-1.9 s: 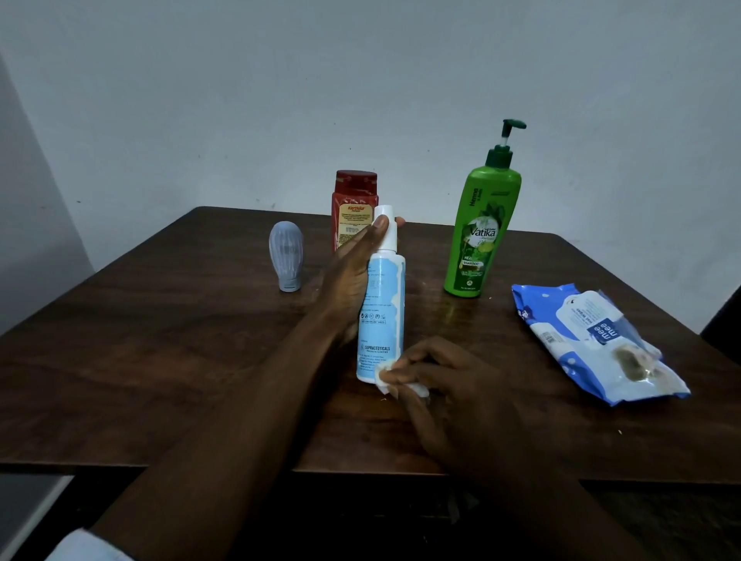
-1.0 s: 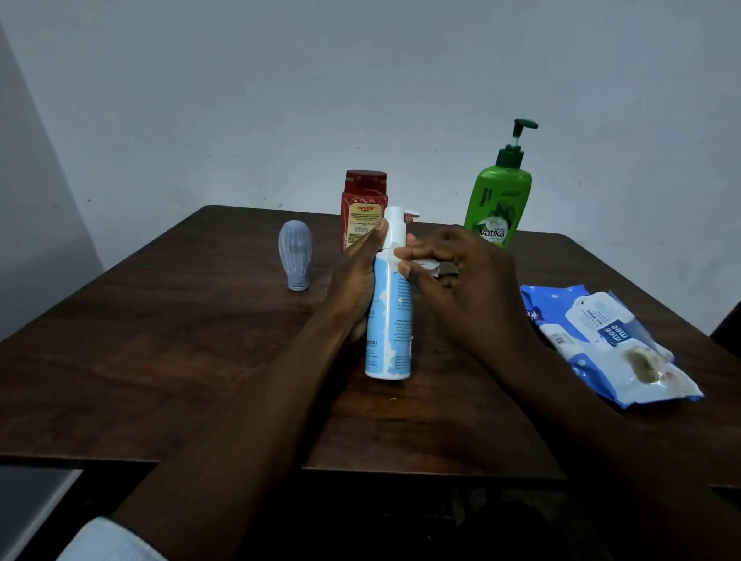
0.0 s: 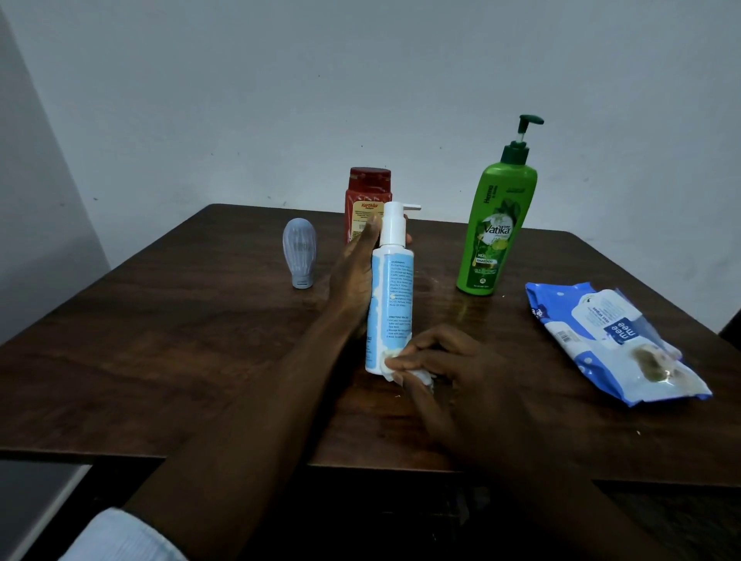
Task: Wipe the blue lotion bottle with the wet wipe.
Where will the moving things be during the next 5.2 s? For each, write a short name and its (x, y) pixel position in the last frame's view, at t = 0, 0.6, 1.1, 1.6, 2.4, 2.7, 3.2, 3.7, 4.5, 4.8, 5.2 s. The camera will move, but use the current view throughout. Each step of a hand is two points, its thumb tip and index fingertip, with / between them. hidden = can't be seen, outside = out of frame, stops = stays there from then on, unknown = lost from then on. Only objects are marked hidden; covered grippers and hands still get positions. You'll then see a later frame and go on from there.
white wet wipe: (399, 370) (415, 261) (405, 332) (406, 348) (407, 286) (400, 345) (401, 326) (404, 259) (400, 371) (407, 312) (411, 256)
left hand: (383, 220)/(404, 240) (397, 224)/(412, 236) (390, 223)/(413, 231) (395, 232)/(407, 229) (382, 227)/(409, 223) (380, 227)/(408, 225) (381, 232)/(405, 238) (389, 236)/(409, 230) (390, 225)/(405, 227) (395, 230)/(410, 226) (389, 232)/(409, 233)
right hand: (400, 373)/(393, 357) (413, 260)/(411, 243) (407, 336)/(399, 320) (407, 352)/(403, 340) (403, 286)/(398, 273) (402, 347)/(389, 338) (402, 331)/(397, 315) (413, 262)/(410, 246) (404, 372)/(396, 361) (410, 312)/(404, 299) (418, 258)/(411, 245)

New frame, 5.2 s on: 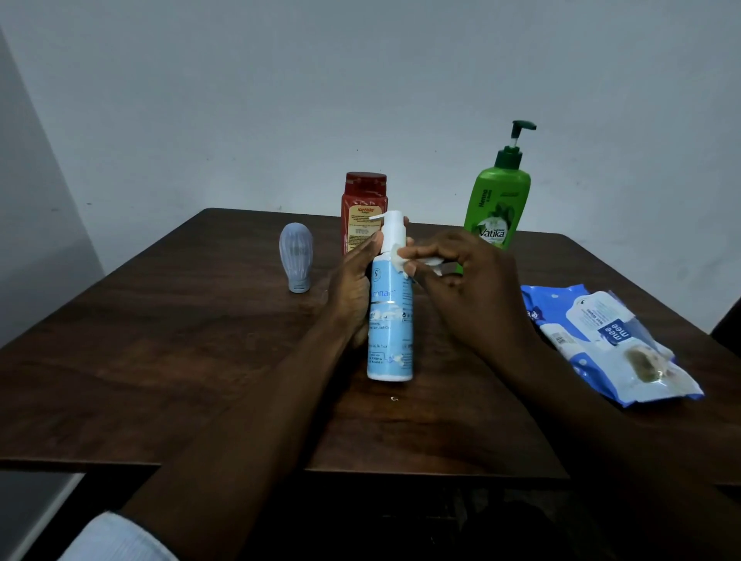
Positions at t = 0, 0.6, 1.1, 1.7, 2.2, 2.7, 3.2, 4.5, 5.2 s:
white wet wipe: (408, 260) (396, 382) (410, 270) (407, 332) (402, 318) (407, 264) (405, 360) (409, 319) (437, 281)
left hand: (386, 236)/(406, 237) (390, 224)/(409, 227) (399, 235)/(409, 225) (383, 237)/(403, 229) (389, 223)/(398, 241) (387, 230)/(403, 240) (393, 229)/(403, 243) (377, 234)/(394, 233) (422, 231)/(425, 241)
right hand: (414, 262)/(407, 250) (408, 382)/(393, 372) (413, 272)/(405, 260) (412, 337)/(402, 322) (405, 320)/(396, 304) (410, 266)/(405, 250) (405, 363)/(397, 349) (407, 327)/(403, 314) (437, 278)/(429, 263)

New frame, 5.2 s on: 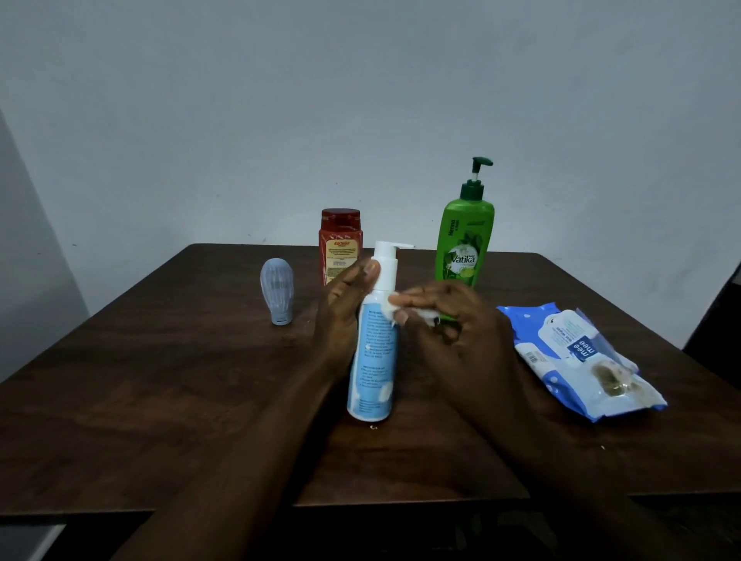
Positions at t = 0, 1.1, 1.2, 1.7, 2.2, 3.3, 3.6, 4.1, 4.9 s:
blue lotion pump bottle: (376, 340) (388, 346) (391, 347) (373, 355) (379, 356) (382, 354) (384, 353) (383, 356) (377, 354)
white wet wipe: (405, 311) (394, 320) (397, 323) (415, 342) (363, 304) (429, 332) (427, 338) (421, 300) (393, 296)
left hand: (387, 265)/(395, 272) (426, 384)/(381, 318) (421, 378)/(383, 310) (393, 378)/(377, 319) (394, 380)/(375, 316) (391, 381)/(373, 319) (407, 380)/(394, 331) (396, 381)/(374, 326) (389, 369)/(383, 327)
right hand: (405, 308)/(397, 295) (395, 320)/(385, 308) (404, 324)/(389, 307) (417, 321)/(402, 307) (384, 297)/(369, 280) (420, 324)/(410, 300) (419, 332)/(415, 308) (406, 302)/(401, 267) (394, 319)/(392, 285)

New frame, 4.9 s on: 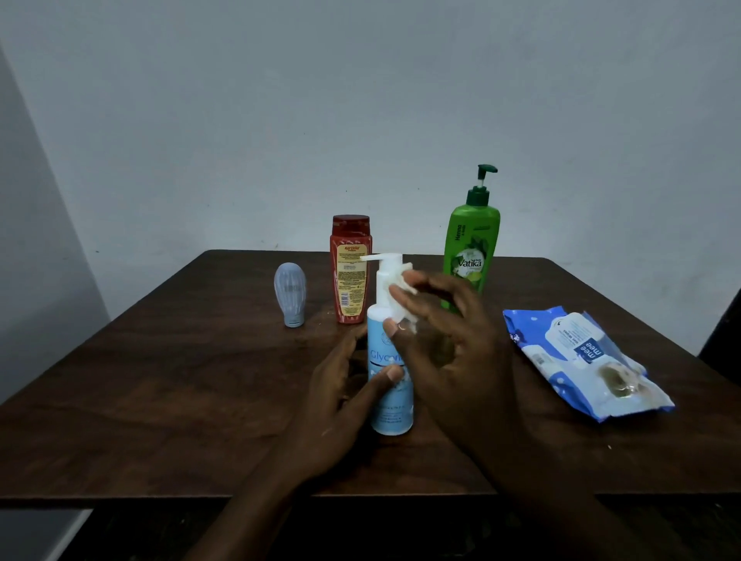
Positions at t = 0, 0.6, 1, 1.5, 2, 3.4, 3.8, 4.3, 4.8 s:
blue lotion pump bottle: (387, 352) (388, 353) (395, 355) (396, 356) (400, 355) (383, 345) (367, 310) (386, 319) (388, 314)
white wet wipe: (402, 296) (385, 274) (407, 252) (376, 272) (379, 267) (396, 277) (407, 324) (448, 316) (419, 349)
left hand: (397, 365)/(392, 327) (397, 367)/(388, 325) (395, 372)/(392, 328) (397, 375)/(395, 331) (399, 376)/(396, 329) (387, 358)/(379, 321) (365, 307)/(372, 296) (375, 303)/(398, 308) (372, 299)/(401, 305)
right hand: (402, 318)/(401, 286) (405, 304)/(387, 279) (423, 268)/(415, 242) (380, 250)/(369, 256) (397, 276)/(389, 255) (399, 289)/(401, 269) (417, 342)/(409, 326) (450, 330)/(456, 297) (448, 358)/(428, 341)

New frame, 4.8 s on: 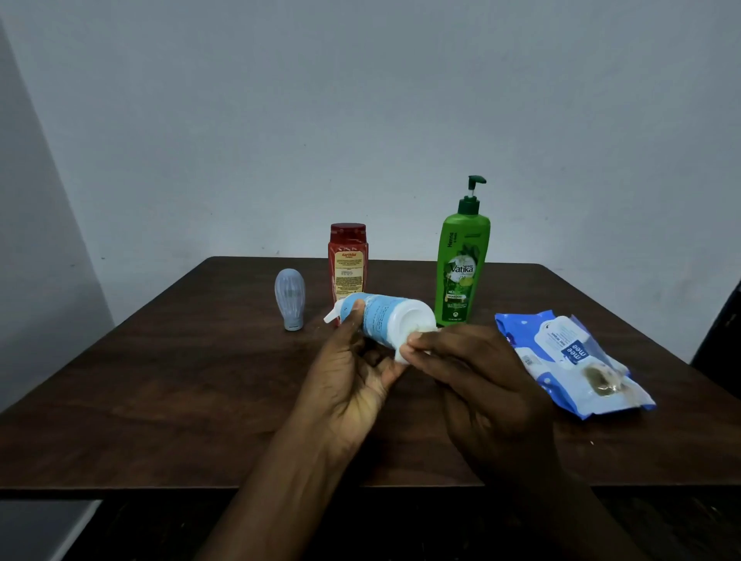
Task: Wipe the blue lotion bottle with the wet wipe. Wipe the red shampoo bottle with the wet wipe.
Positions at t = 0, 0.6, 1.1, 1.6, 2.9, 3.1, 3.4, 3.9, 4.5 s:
blue lotion pump bottle: (380, 317) (396, 303) (410, 281) (405, 276) (396, 271) stops
white wet wipe: (408, 349) (440, 328) (428, 318) (416, 314) (409, 311) (409, 311) (408, 307) (381, 262) (391, 333)
red shampoo bottle: (347, 267) (347, 267) (347, 267) (347, 267) (354, 273) (355, 275) (368, 296) (374, 307) (370, 308)
left hand: (366, 304)/(393, 309) (401, 304)/(392, 291) (414, 294)/(395, 268) (406, 289)/(391, 267) (356, 238)/(355, 229) (360, 239)/(358, 231) (367, 244)/(368, 242) (368, 251)/(375, 252) (352, 259)/(378, 261)
right hand: (435, 358)/(416, 342) (446, 328)/(436, 314) (427, 308)/(425, 302) (417, 306)/(418, 293) (413, 307)/(410, 293) (414, 307)/(411, 293) (414, 302)/(411, 287) (388, 261)/(385, 250) (401, 335)/(389, 323)

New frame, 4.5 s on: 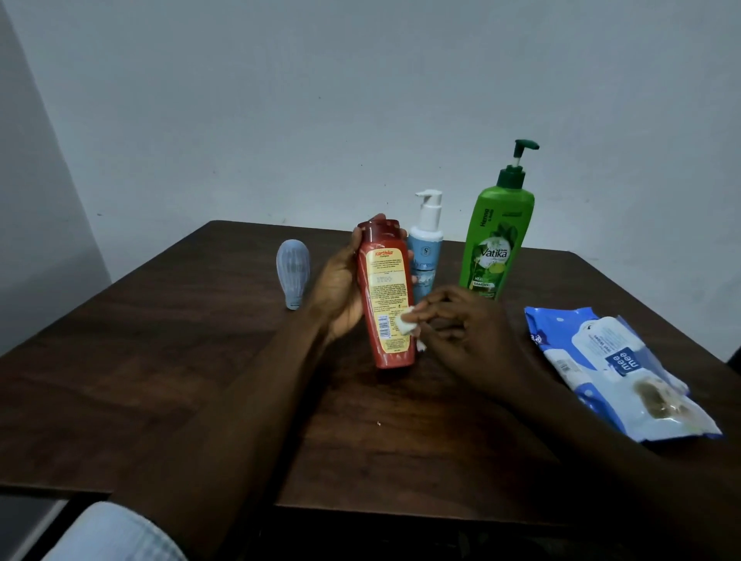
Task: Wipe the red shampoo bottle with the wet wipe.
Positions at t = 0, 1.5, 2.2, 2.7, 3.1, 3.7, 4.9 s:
white wet wipe: (408, 323) (364, 259) (370, 348) (361, 285) (360, 258) (378, 363) (375, 270)
left hand: (367, 233)/(398, 236) (363, 240)/(398, 243) (356, 238)/(400, 237) (358, 238)/(398, 244) (357, 239)/(396, 236) (368, 240)/(389, 239) (370, 234)/(384, 224)
right hand: (419, 327)/(406, 311) (382, 267)/(368, 247) (390, 357)/(370, 345) (382, 285)/(362, 276) (380, 266)/(363, 251) (407, 377)/(377, 361) (382, 267)/(376, 253)

